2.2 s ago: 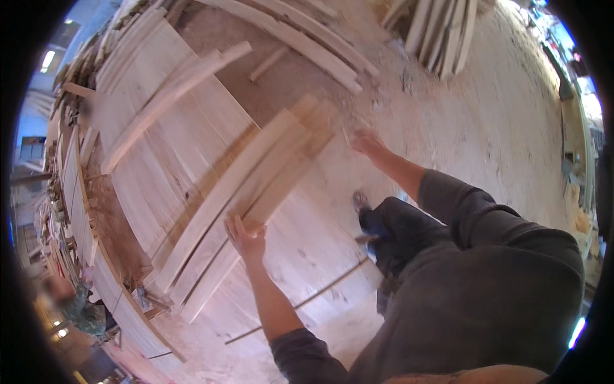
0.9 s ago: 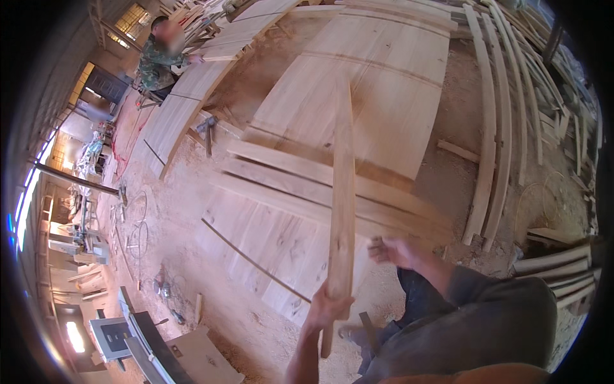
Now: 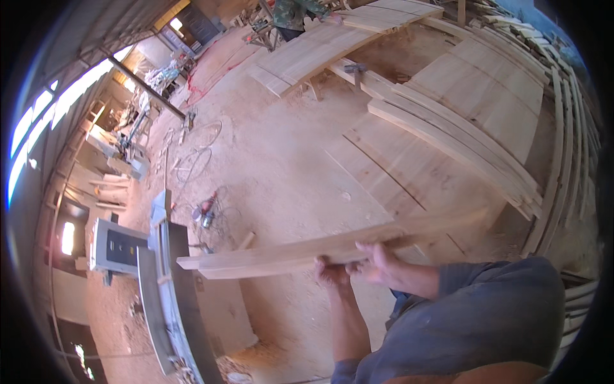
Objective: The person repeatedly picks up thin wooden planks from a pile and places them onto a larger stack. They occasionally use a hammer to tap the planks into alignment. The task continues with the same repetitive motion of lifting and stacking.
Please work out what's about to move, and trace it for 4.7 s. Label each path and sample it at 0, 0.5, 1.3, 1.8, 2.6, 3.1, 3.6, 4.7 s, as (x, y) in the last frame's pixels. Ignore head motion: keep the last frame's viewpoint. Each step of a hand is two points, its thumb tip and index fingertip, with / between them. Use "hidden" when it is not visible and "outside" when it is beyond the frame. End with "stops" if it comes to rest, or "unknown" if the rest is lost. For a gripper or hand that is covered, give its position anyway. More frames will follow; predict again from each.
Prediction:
curved wooden plank with tenon: (336, 250) (285, 174) (329, 127) (337, 128) (316, 90) (292, 78) (275, 68) (274, 60)
left hand: (318, 263)/(320, 251) (265, 162)/(271, 159) (318, 105)/(322, 119) (330, 101)/(333, 111) (304, 86)/(291, 86) (287, 76)/(277, 76) (273, 66)/(265, 67) (269, 62)/(262, 62)
right hand: (357, 245)/(352, 247) (404, 212)/(407, 221) (416, 203)/(415, 208) (447, 214)/(445, 221) (400, 163)/(399, 171) (362, 137)/(360, 142) (326, 104)/(327, 110) (314, 101)/(314, 105)

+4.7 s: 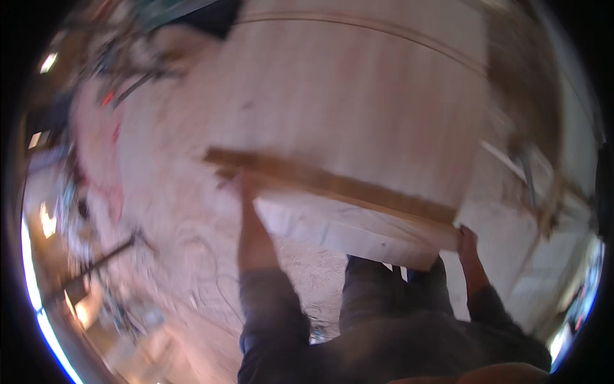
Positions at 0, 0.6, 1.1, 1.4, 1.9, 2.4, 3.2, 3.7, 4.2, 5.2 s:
curved wooden plank with tenon: (336, 204) (450, 238) (485, 247) (499, 252) (525, 274) (556, 261) (552, 258) (552, 259) (546, 268) (546, 267)
left hand: (240, 160)/(215, 165) (361, 172)/(333, 164) (425, 205)/(402, 197) (444, 220)/(423, 214) (512, 239)/(499, 231) (567, 267)/(567, 256) (543, 232)/(544, 219) (547, 230)/(555, 219) (543, 261)/(546, 250) (522, 270)/(518, 264)
right hand: (461, 228)/(456, 227) (452, 251)/(462, 231) (483, 252)/(490, 243) (503, 260)/(509, 251) (519, 283)/(528, 274) (531, 292)/(532, 293) (543, 259)/(541, 265) (540, 257)/(537, 267) (536, 272)/(534, 266) (533, 269)/(531, 264)

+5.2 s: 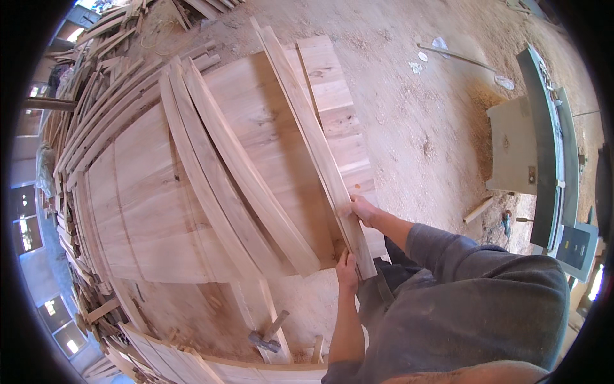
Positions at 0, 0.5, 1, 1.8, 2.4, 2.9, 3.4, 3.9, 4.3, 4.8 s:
curved wooden plank with tenon: (319, 154) (316, 139) (314, 148) (304, 156) stops
curved wooden plank with tenon: (245, 173) (237, 160) (240, 168) (291, 258) (282, 300) (329, 365) (368, 324) (344, 299) (341, 306) (351, 328)
left hand: (352, 255)/(348, 248) (308, 245)/(281, 251) (309, 251)/(291, 257) (358, 335)/(344, 339) (356, 328)/(332, 333) outside/(341, 375) (368, 355)/(368, 342) (341, 335)/(342, 324) (339, 343)/(339, 330) (343, 363)/(350, 370)
right hand: (341, 214)/(337, 206) (343, 207)/(338, 201) (332, 207)/(341, 198) (288, 241)/(287, 243) (365, 318)/(342, 315) (387, 327)/(364, 324) (408, 279)/(384, 284) (349, 264)/(328, 271) (336, 278)/(315, 284) (345, 300)/(328, 303)

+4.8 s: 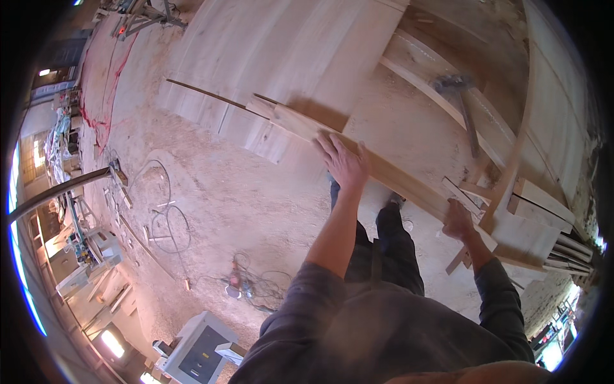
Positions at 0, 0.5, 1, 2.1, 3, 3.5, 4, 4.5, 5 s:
curved wooden plank with tenon: (369, 168) (314, 133) (314, 138) (263, 113) (277, 96) (237, 92) (243, 102) (241, 106) (246, 118)
left hand: (360, 144)/(326, 136) (275, 99)/(251, 98) (262, 98)/(238, 97) (219, 81)/(201, 83) (182, 85)/(172, 87) (152, 62)/(157, 67) (161, 57)/(165, 61) (182, 57)/(185, 53) (176, 65)/(175, 59)
right hand: (449, 225)/(451, 201) (392, 180)/(392, 158) (460, 203)/(456, 206) (370, 143)/(364, 146) (284, 107)/(294, 95) (235, 105)/(233, 82) (231, 106)/(230, 83) (229, 104)/(226, 84) (226, 108)/(225, 85)

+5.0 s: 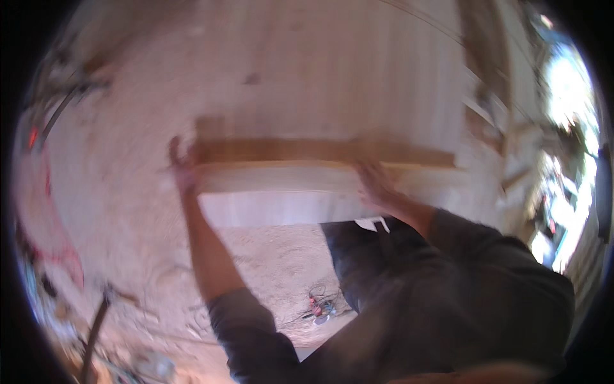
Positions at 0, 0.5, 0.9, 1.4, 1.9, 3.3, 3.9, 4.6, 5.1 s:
curved wooden plank with tenon: (326, 178) (345, 176) (341, 183) (321, 195) (328, 166) (351, 165) (351, 165) (351, 165) (371, 143)
sledgehammer with wooden handle: (485, 104) (485, 104) (485, 104) (481, 104) (488, 136) (128, 212) (176, 142) (257, 64) (245, 59)
left hand: (187, 153)/(171, 143) (229, 162)/(196, 181) (290, 165)/(263, 179) (308, 167)/(290, 162) (357, 159)/(331, 167) (142, 204)/(148, 215) (182, 147)/(189, 155) (261, 113)/(245, 90) (374, 169)/(377, 147)
right hand: (360, 190)/(351, 163) (458, 179)/(467, 165) (444, 175)/(443, 175) (487, 125)/(489, 116) (476, 152)/(475, 152) (122, 243)/(128, 237) (158, 197)/(166, 170) (372, 247)/(371, 242) (428, 213)/(433, 199)

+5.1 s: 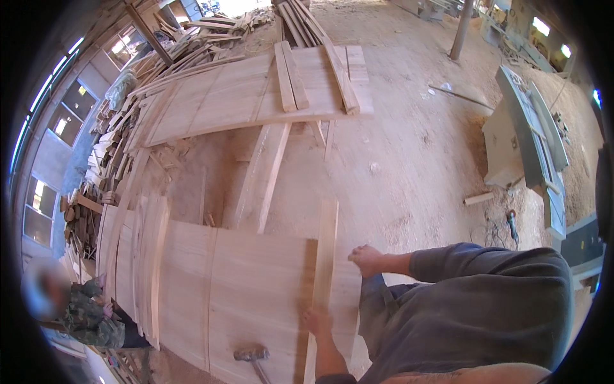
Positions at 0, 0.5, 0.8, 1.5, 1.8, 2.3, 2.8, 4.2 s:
curved wooden plank with tenon: (322, 283) (340, 261) (339, 228) (348, 122) (386, 130) (351, 101) (327, 80) (315, 81)
left hand: (327, 312)/(310, 309) (338, 290)/(325, 289) (339, 244)/(326, 242) (354, 131)/(340, 130) (381, 110)/(376, 105) (347, 89)/(353, 86) (305, 106)/(296, 103) (291, 120)/(274, 114)
right hand: (363, 270)/(353, 261) (340, 224)/(330, 219) (342, 179)/(332, 175) (354, 83)/(348, 80) (423, 93)/(416, 85) (380, 122)/(389, 120) (330, 88)/(337, 84) (414, 114)/(414, 114)

